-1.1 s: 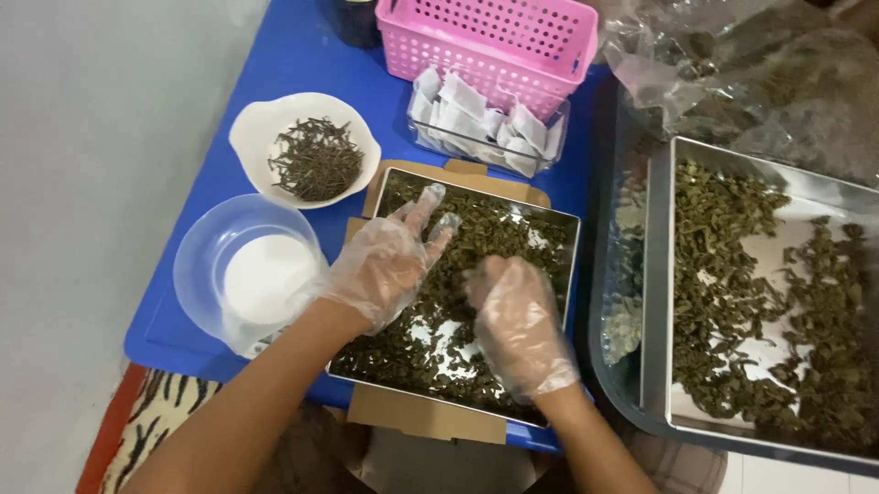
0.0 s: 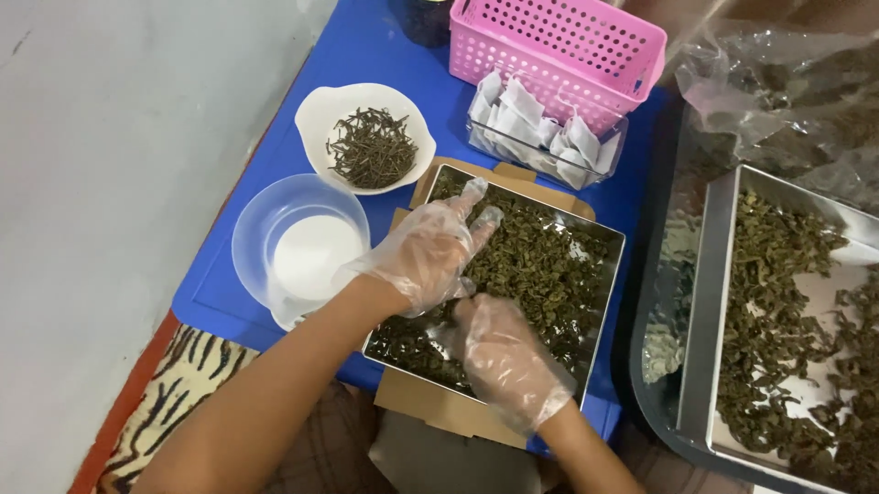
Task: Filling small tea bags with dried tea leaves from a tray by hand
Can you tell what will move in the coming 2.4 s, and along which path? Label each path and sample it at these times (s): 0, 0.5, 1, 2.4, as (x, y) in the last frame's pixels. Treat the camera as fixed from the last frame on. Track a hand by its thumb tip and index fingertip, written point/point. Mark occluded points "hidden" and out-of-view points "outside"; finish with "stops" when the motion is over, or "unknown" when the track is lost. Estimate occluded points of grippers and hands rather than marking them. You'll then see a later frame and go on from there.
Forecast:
left hand: (444, 261)/(495, 216) (456, 262)/(492, 219) (470, 226)/(475, 190) (459, 244)/(482, 191)
right hand: (470, 301)/(463, 306) (434, 345)/(415, 323) (522, 304)/(500, 297) (477, 312)/(471, 310)

